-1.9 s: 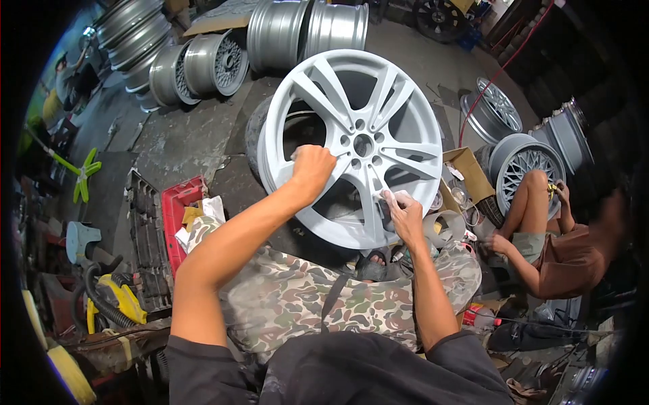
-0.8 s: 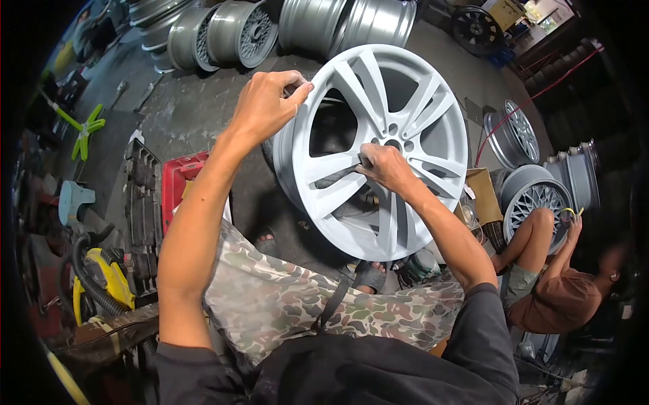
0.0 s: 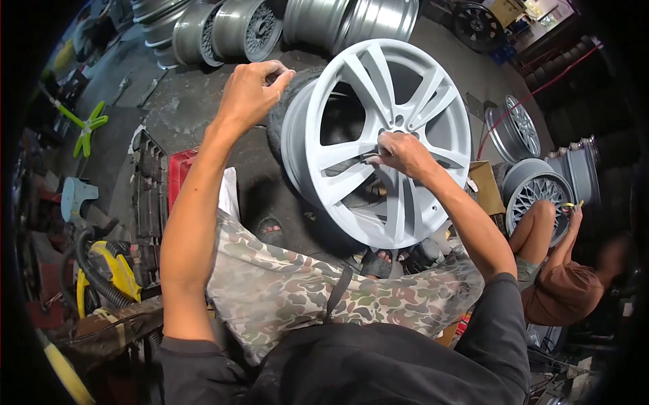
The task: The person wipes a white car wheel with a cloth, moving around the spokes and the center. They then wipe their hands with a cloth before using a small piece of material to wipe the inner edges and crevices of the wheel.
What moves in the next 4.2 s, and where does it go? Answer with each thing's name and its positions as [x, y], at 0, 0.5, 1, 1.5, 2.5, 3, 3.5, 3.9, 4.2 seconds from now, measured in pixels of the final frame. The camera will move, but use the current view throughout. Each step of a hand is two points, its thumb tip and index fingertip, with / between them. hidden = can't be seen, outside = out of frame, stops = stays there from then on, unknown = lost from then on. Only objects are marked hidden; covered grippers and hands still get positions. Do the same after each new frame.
small whitish sanding cloth: [381, 150] [371, 149] [358, 158] [327, 167] [336, 148] [359, 172] [349, 173] [347, 173] [336, 173]
left hand: [288, 72]/[282, 75] [306, 80]/[299, 80] [302, 82]/[293, 82] [310, 98]/[289, 98] [307, 87]/[288, 89] [322, 100]/[293, 112] [325, 110]/[301, 118] stops
right hand: [374, 161]/[387, 149] [365, 157]/[377, 146] [354, 159]/[362, 152] [334, 167]/[336, 162] [336, 152]/[355, 150] [351, 176]/[355, 163] [339, 178]/[341, 181] [330, 181]/[323, 184] [324, 175]/[325, 181]

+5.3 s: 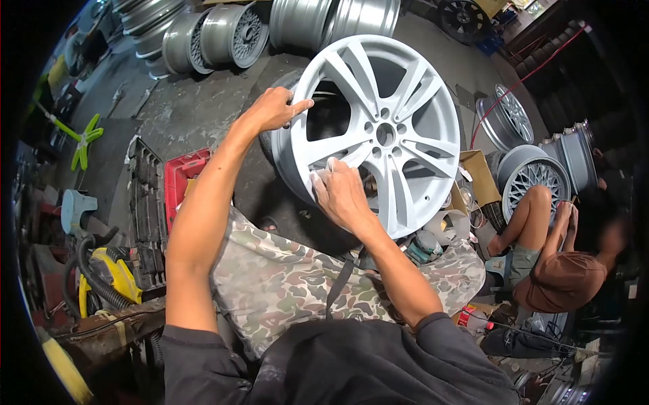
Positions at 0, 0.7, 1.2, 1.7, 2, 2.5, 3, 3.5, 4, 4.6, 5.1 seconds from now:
small whitish sanding cloth: [322, 173] [323, 172] [319, 170] [326, 179] [319, 194] [311, 161] [290, 139] [294, 128] [312, 77] [311, 147] [366, 138]
left hand: [312, 105]/[295, 113] [310, 103]/[292, 112] [313, 103]/[295, 112] [312, 101]/[293, 110] [312, 103]/[295, 113] [312, 101]/[290, 109] [309, 100]/[289, 111] [283, 80]/[274, 111] [278, 82]/[267, 111] [286, 89]/[273, 115] [284, 90]/[268, 114]
right hand: [317, 178]/[324, 180] [317, 172]/[329, 183] [315, 171]/[322, 180] [323, 169]/[312, 177] [322, 202]/[314, 181] [328, 180]/[306, 156] [308, 158]/[288, 136] [305, 140]/[290, 128] [311, 94]/[304, 77] [310, 155]/[312, 142] [358, 142]/[357, 141]

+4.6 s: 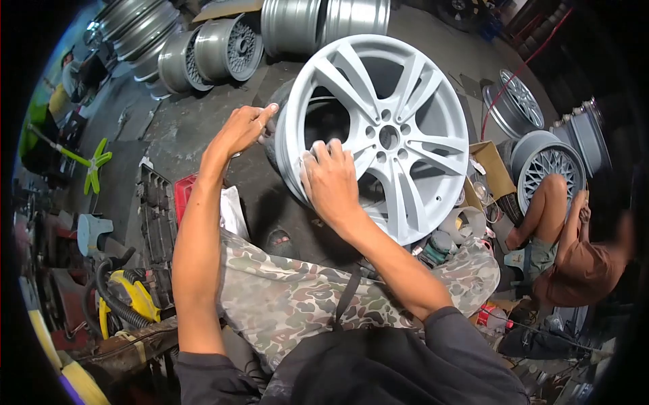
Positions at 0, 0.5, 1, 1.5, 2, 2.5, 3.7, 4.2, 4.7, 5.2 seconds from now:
small whitish sanding cloth: [307, 162] [365, 144] [316, 157] [317, 146] [355, 141] [361, 144] [329, 172] [361, 156] [312, 162] [306, 186]
left hand: [276, 105]/[267, 131] [275, 106]/[263, 131] [278, 107]/[266, 131] [281, 107]/[267, 129] [303, 111]/[295, 122] [340, 176]/[331, 147] [276, 102]/[271, 105] [283, 116]/[269, 123] [296, 120]/[277, 133] [296, 115]/[277, 131]
right hand: [307, 170]/[308, 157] [357, 150]/[356, 149] [310, 160]/[318, 160] [304, 154]/[310, 160] [344, 145]/[343, 141] [355, 145]/[354, 147] [327, 180]/[324, 168] [350, 163]/[350, 150] [302, 177]/[303, 159] [305, 195]/[306, 180]

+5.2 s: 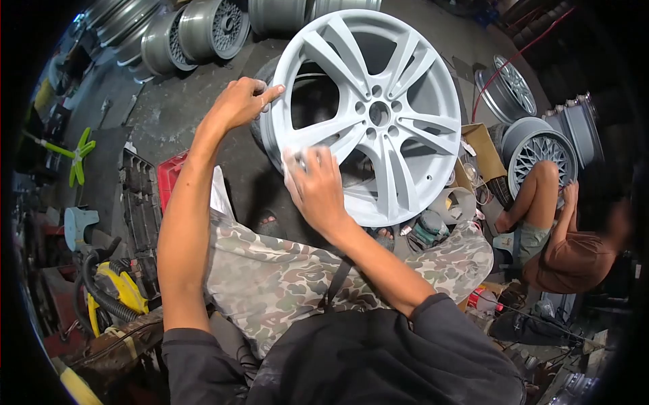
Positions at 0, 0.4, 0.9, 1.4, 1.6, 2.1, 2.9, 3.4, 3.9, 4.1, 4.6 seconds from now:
small whitish sanding cloth: [294, 162] [350, 162] [345, 197] [341, 186] [351, 188] [342, 190] [376, 207] [380, 213] [370, 202] [382, 212] [372, 203]
left hand: [284, 88]/[263, 106] [285, 71]/[269, 79] [290, 65]/[280, 69] stops
right hand: [293, 171]/[294, 156] [342, 171]/[341, 160] [338, 208]/[335, 200] [333, 193]/[335, 191] [349, 196]/[358, 201] [331, 198]/[337, 200] [383, 217]/[385, 214] [384, 221]/[384, 219] [375, 210]/[377, 209] [387, 223]/[388, 223] [378, 212]/[377, 208]

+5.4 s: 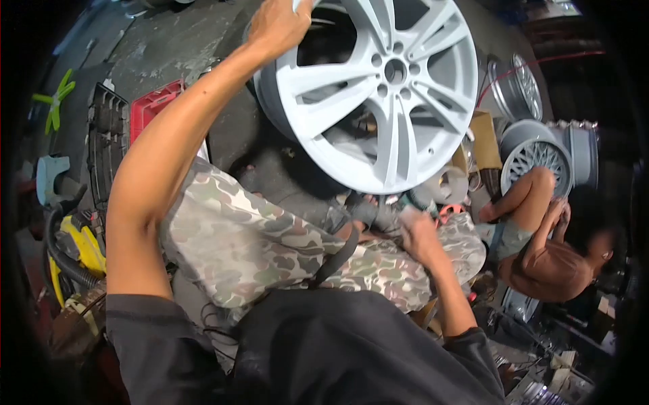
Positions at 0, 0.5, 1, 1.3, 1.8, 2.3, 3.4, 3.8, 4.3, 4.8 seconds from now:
small whitish sanding cloth: [408, 215] [381, 187] [384, 194] [385, 191] [380, 189] [390, 194] [366, 175] [372, 167] [361, 159] [339, 145]
right hand: [400, 228]/[394, 214] [387, 206]/[380, 181] [387, 211]/[380, 188] [389, 205]/[381, 186] [382, 206]/[370, 185] [388, 211]/[374, 191] [364, 183]/[357, 174] [368, 175]/[367, 172] [353, 156]/[355, 153] [335, 153]/[332, 147]

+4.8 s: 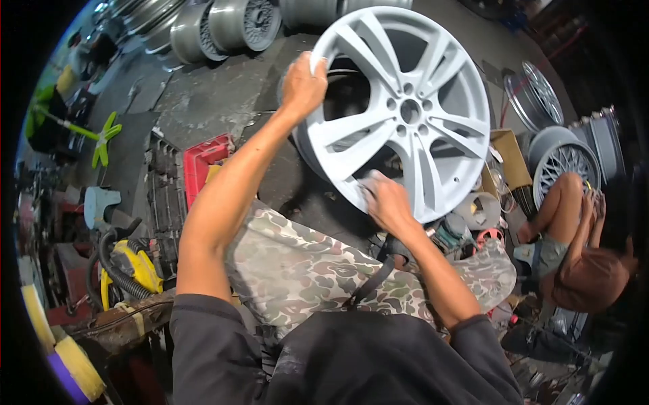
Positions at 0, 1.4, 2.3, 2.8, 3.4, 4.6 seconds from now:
small whitish sanding cloth: [369, 184] [367, 182] [387, 193] [381, 202] [353, 189] [350, 199]
right hand: [366, 191]/[364, 187] [361, 191]/[356, 186] [385, 200]/[385, 197] [376, 210]/[370, 202] [352, 204]/[345, 185] [362, 219]/[343, 200]

